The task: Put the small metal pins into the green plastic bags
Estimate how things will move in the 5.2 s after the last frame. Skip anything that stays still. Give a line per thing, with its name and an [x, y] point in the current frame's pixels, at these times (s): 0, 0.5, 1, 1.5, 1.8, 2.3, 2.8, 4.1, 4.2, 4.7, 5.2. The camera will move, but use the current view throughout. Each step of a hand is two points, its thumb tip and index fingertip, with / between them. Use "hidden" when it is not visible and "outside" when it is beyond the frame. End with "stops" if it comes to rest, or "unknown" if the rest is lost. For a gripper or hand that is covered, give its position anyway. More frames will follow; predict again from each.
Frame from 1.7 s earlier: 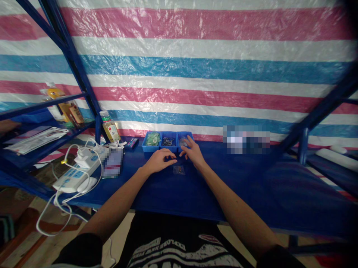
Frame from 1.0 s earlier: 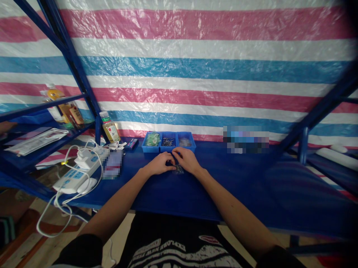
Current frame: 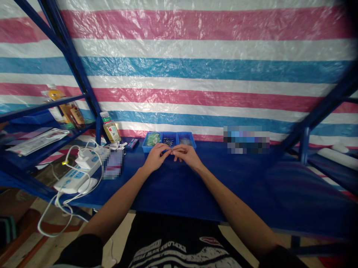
small clear plastic bag: [172, 151] [173, 151] [172, 150] [173, 152] [172, 150] [174, 149] [189, 134] hidden hidden hidden hidden
blue plastic tray: [152, 141] [152, 141] [152, 141] [152, 141] [152, 141] [152, 141] [152, 141] [152, 147] [152, 148] [148, 146] [145, 145]
pile of green plastic bags: [153, 139] [153, 139] [153, 139] [153, 139] [153, 139] [153, 139] [153, 139] [152, 145] [152, 146] [149, 144] [151, 148]
left hand: [171, 151]/[173, 152] [170, 152]/[173, 149] [171, 151]/[173, 150] [171, 152]/[171, 151] [170, 151]/[172, 149] [171, 151]/[170, 156] [152, 138]/[154, 142] unknown
right hand: [174, 152]/[173, 151] [174, 150]/[178, 147] [174, 151]/[174, 148] [174, 151]/[177, 146] [177, 150]/[174, 148] [178, 147]/[181, 143] [191, 127]/[193, 132] [167, 149]/[162, 149] [162, 150]/[158, 146] [153, 164]/[146, 158] [163, 169]/[158, 158]

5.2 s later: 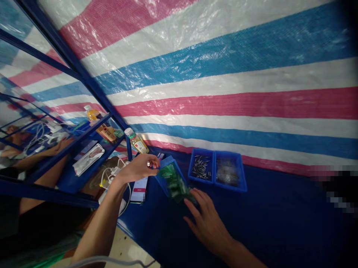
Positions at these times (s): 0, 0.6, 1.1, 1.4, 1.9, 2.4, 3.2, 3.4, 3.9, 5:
blue plastic tray: [169, 176] [170, 188] [159, 188] [160, 183] [165, 184] [171, 160] stops
pile of green plastic bags: [176, 184] [181, 211] [185, 218] [187, 224] [192, 231] [192, 235] [197, 239] [201, 240] [198, 233] [199, 246]
left hand: [156, 171]/[158, 170] [168, 200]/[167, 196] [159, 201]/[158, 198] [159, 195]/[158, 192] [163, 181]/[161, 171] [167, 147]/[169, 147] outside/[198, 224] [195, 254]/[205, 226] [191, 267]/[204, 218] [188, 168]/[189, 158]
right hand: [190, 214]/[183, 201] [188, 231]/[186, 202] [178, 230]/[173, 207] [180, 241]/[176, 211] [173, 223]/[174, 201] [191, 227]/[190, 205] outside/[204, 224] [217, 267]/[212, 230] [209, 261]/[204, 229] [198, 188]/[195, 173]

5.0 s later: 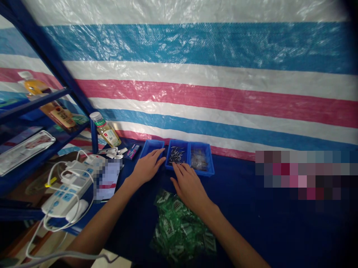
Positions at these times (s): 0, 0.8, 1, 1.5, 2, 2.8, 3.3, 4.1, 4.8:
blue plastic tray: [177, 154] [176, 160] [175, 160] [177, 162] [178, 164] [180, 164] [179, 167] [177, 163] [178, 162]
pile of small metal pins: [177, 155] [176, 161] [174, 163] [175, 172] [174, 178] [169, 186] [167, 189] [169, 190] [170, 185]
left hand: [165, 159]/[166, 149] [174, 143]/[172, 142] [171, 145]/[169, 145] [174, 163]/[171, 157] [175, 167]/[172, 161] [176, 169]/[174, 162] [175, 169]/[174, 163] [173, 152]/[171, 148] [174, 158]/[172, 150]
right hand: [174, 178]/[172, 164] [168, 197]/[170, 175] [168, 198]/[170, 177] [165, 193]/[168, 171] [163, 196]/[166, 176] [162, 193]/[169, 174] [159, 195]/[167, 179] [161, 200]/[167, 184] [162, 187]/[170, 178]

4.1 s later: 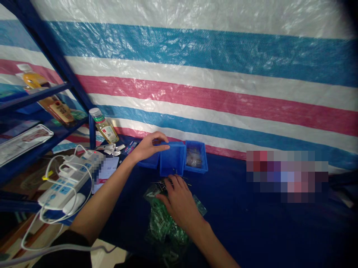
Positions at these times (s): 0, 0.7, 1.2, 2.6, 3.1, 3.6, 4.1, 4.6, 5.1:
blue plastic tray: [148, 159] [148, 159] [148, 159] [148, 159] [148, 159] [153, 151] stops
blue plastic tray: [196, 157] [196, 157] [196, 157] [196, 157] [196, 157] [197, 158] [202, 158] [204, 160] [214, 161]
pile of small metal pins: [164, 185] [166, 180] [165, 181] [172, 181] stops
pile of clear plastic bags: [194, 158] [194, 158] [194, 158] [194, 158] [194, 158] [198, 159] [202, 160] [205, 159] [205, 175]
left hand: [170, 148]/[168, 144] [170, 154]/[168, 146] [170, 154]/[168, 147] [171, 143]/[173, 139] [172, 155]/[174, 148] [163, 153]/[172, 141] [193, 144]/[193, 139] [201, 143]/[199, 143] [209, 162]/[212, 151]
right hand: [157, 194]/[163, 180] [158, 182]/[165, 174] [158, 186]/[167, 171] [196, 185]/[192, 184] [196, 177]/[195, 165] [201, 174]/[198, 167] [201, 177]/[198, 171] [203, 179]/[198, 173] [197, 177]/[201, 162]

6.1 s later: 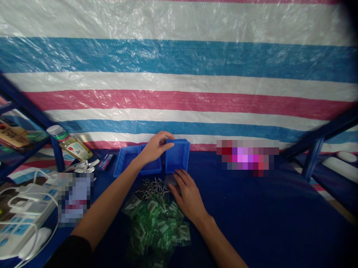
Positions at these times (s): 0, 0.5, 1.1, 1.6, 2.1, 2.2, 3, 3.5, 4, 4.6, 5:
blue plastic tray: [126, 161] [126, 161] [126, 161] [124, 160] [128, 163] [128, 163] [127, 165] [131, 163] [133, 166] stops
blue plastic tray: [177, 156] [171, 154] [171, 158] [170, 157] [176, 161] [179, 160] [176, 167] [177, 161] [178, 164] stops
pile of green plastic bags: [157, 226] [157, 226] [157, 226] [157, 226] [157, 226] [157, 226] [157, 226] [157, 226] [157, 226] [156, 222] [155, 213]
pile of clear plastic bags: [172, 183] [175, 193] stops
left hand: [173, 145]/[174, 141] [165, 140]/[167, 142] [159, 149]/[161, 144] [146, 163]/[145, 153] [145, 170]/[149, 157] [145, 169]/[147, 155] [144, 171]/[147, 157] [148, 170]/[151, 156] [154, 188]/[154, 166] [154, 250]/[163, 216] [154, 232]/[159, 202]
right hand: [172, 185]/[171, 175] [180, 180]/[177, 176] [183, 177]/[185, 167] [180, 162]/[175, 155] [187, 166]/[184, 162] [190, 164]/[188, 160] [188, 171]/[187, 168] [187, 166]/[188, 164] [189, 181]/[194, 167] [171, 232]/[171, 197] [170, 227]/[167, 204]

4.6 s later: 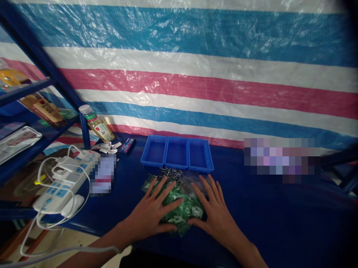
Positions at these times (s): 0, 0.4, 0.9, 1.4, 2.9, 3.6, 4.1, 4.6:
pile of green plastic bags: [176, 205] [176, 197] [171, 197] [169, 203] [174, 205] stops
left hand: [174, 229]/[184, 201] [173, 213]/[180, 188] [173, 216]/[178, 192] [167, 194]/[172, 177] [178, 176]/[180, 174] [174, 173]/[181, 169] [177, 176]/[176, 175] [173, 173]/[180, 170]
right hand: [189, 216]/[192, 185] [189, 212]/[188, 191] [178, 216]/[174, 209] [183, 205]/[179, 206] [190, 182]/[185, 174] [192, 180]/[187, 174] [189, 179]/[186, 181] [191, 179]/[185, 173]

